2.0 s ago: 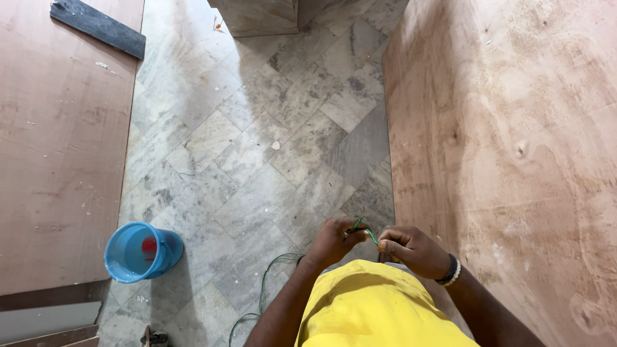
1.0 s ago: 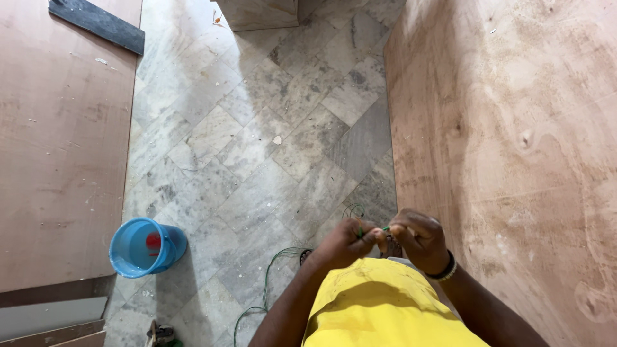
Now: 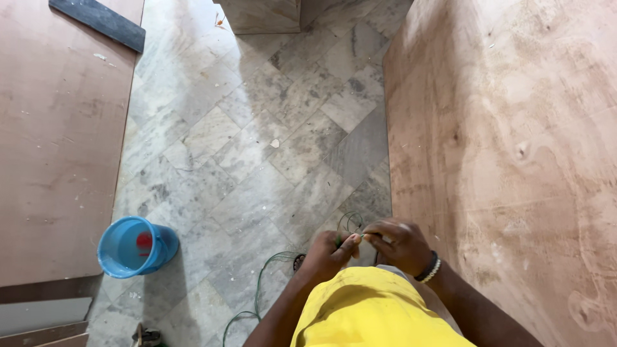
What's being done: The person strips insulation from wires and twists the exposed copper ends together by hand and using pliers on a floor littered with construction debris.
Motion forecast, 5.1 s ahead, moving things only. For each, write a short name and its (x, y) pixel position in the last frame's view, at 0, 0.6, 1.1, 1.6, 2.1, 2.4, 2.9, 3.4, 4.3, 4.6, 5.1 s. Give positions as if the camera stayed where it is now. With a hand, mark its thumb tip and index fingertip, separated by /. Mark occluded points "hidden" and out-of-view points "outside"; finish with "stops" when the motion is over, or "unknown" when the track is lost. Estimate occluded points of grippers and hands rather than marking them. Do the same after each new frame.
short green electrical wire: (351, 237) (330, 240) (374, 231) (386, 240) (371, 268) (378, 270) (387, 265) (380, 266) (313, 255) (344, 245) (383, 269)
left hand: (358, 236)/(353, 256) (327, 237)/(323, 258) (374, 230)/(374, 229) (394, 237)/(392, 237) (377, 277)/(372, 272) (383, 275)/(379, 270) (384, 260)/(388, 271) (382, 263)/(383, 282) (320, 241)/(318, 243) (340, 226)/(351, 235) (385, 259)/(394, 275)
right hand: (366, 239)/(368, 234) (335, 258)/(342, 258) (397, 236)/(395, 228) (406, 239)/(409, 236) (385, 264)/(394, 281) (396, 262)/(403, 277) (399, 262)/(397, 254) (394, 275)/(396, 266) (454, 231)/(470, 252) (413, 227)/(413, 212) (399, 248)/(399, 244)

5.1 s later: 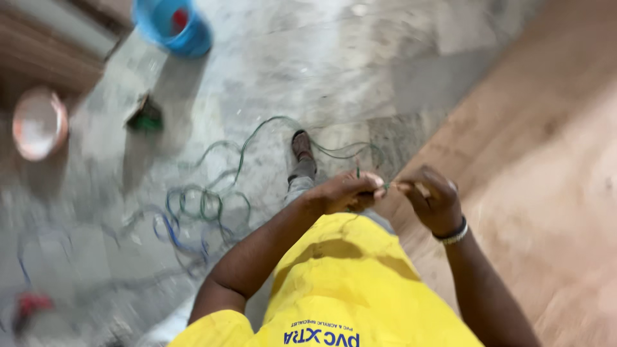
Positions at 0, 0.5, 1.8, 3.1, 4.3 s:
short green electrical wire: (371, 188) (319, 179) (35, 266) outside outside
left hand: (380, 181)/(377, 199) (327, 181)/(328, 184) (45, 252)/(50, 258) outside outside
right hand: (400, 183)/(403, 180) (333, 171)/(339, 176) (5, 263)/outside outside outside

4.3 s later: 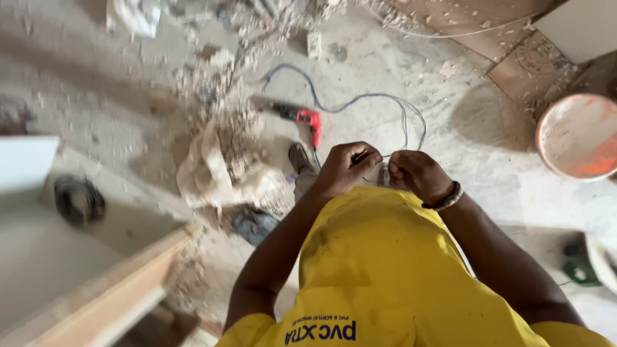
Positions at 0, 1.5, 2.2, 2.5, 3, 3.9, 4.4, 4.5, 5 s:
short green electrical wire: (380, 159) (342, 18) outside outside outside outside outside outside outside
left hand: (376, 158)/(376, 161) outside outside outside outside outside outside outside outside
right hand: (395, 154)/(395, 168) (339, 34)/(331, 38) outside outside outside outside outside outside outside

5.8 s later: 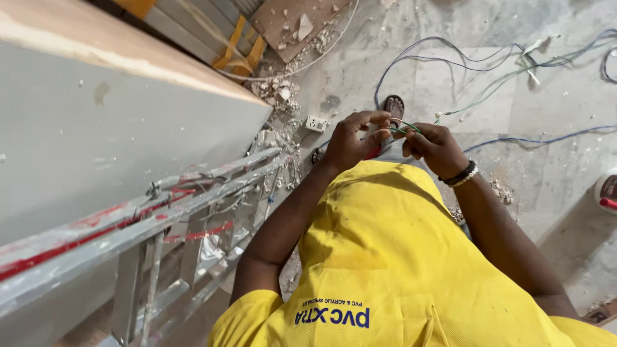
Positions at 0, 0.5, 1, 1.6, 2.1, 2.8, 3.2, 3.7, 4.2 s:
short green electrical wire: (409, 132) (393, 133) (394, 124) (396, 120) (394, 118) (399, 100) (370, 88) (376, 61) (369, 72)
left hand: (386, 132)/(384, 120) (375, 130)/(374, 127) (363, 114)/(365, 115) (366, 130)/(375, 120) (368, 121)/(376, 113) (374, 96)/(377, 95) (358, 74)/(361, 72) (365, 28)/(369, 26) (365, 38)/(370, 39)
right hand: (408, 132)/(397, 138) (392, 134)/(386, 140) (393, 126)/(386, 133) (399, 118)/(388, 128) (395, 113)/(383, 123) (395, 96)/(394, 109) (374, 74)/(370, 81) (379, 33)/(371, 39) (376, 47)/(368, 53)

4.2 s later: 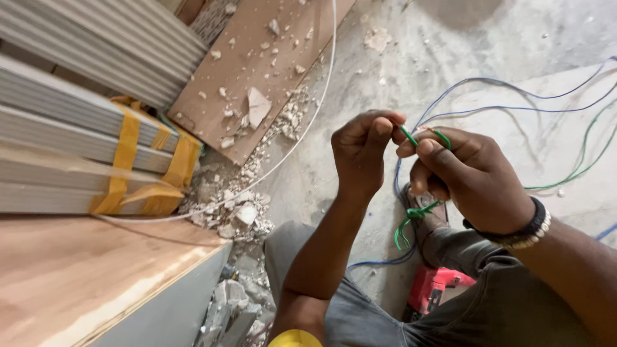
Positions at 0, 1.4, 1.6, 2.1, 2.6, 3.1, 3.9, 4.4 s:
short green electrical wire: (421, 198) (449, 189) (444, 199) (429, 190) (405, 182) (434, 184) (399, 166) (424, 200)
left hand: (388, 122)/(399, 120) (479, 154)/(492, 126) (483, 169)/(494, 138) (453, 154)/(459, 157) (424, 155)/(433, 159) (481, 173)/(482, 173) (498, 180)/(488, 175) (455, 159)/(450, 168)
right hand: (429, 141)/(406, 154) (541, 168)/(530, 149) (510, 174)/(506, 163) (474, 153)/(474, 144) (443, 156)/(445, 145) (495, 174)/(498, 173) (508, 175)/(509, 179) (475, 168)/(476, 161)

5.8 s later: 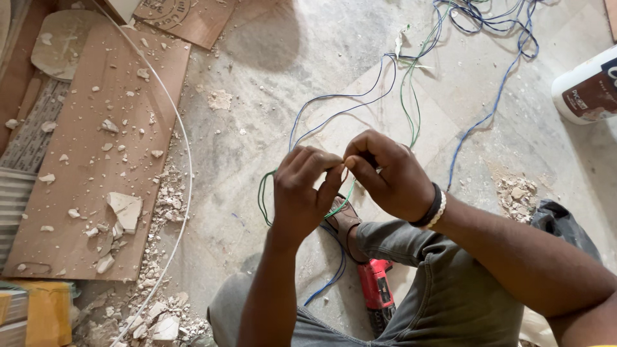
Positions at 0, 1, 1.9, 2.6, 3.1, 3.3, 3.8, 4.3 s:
short green electrical wire: (313, 202) (306, 191) (303, 190) (292, 200) (305, 197) (310, 198) (297, 197) (297, 212)
left hand: (339, 164)/(333, 167) (310, 159)/(312, 164) (299, 156)/(308, 160) (322, 164)/(320, 157) (315, 156)/(319, 160) (308, 154)/(318, 166) (328, 164)/(327, 159) (331, 164)/(324, 162)
right hand: (349, 160)/(353, 161) (320, 160)/(323, 156) (310, 163)/(316, 153) (329, 172)/(321, 154) (326, 171)/(323, 159) (328, 175)/(325, 165) (328, 167)/(325, 153) (319, 163)/(314, 150)

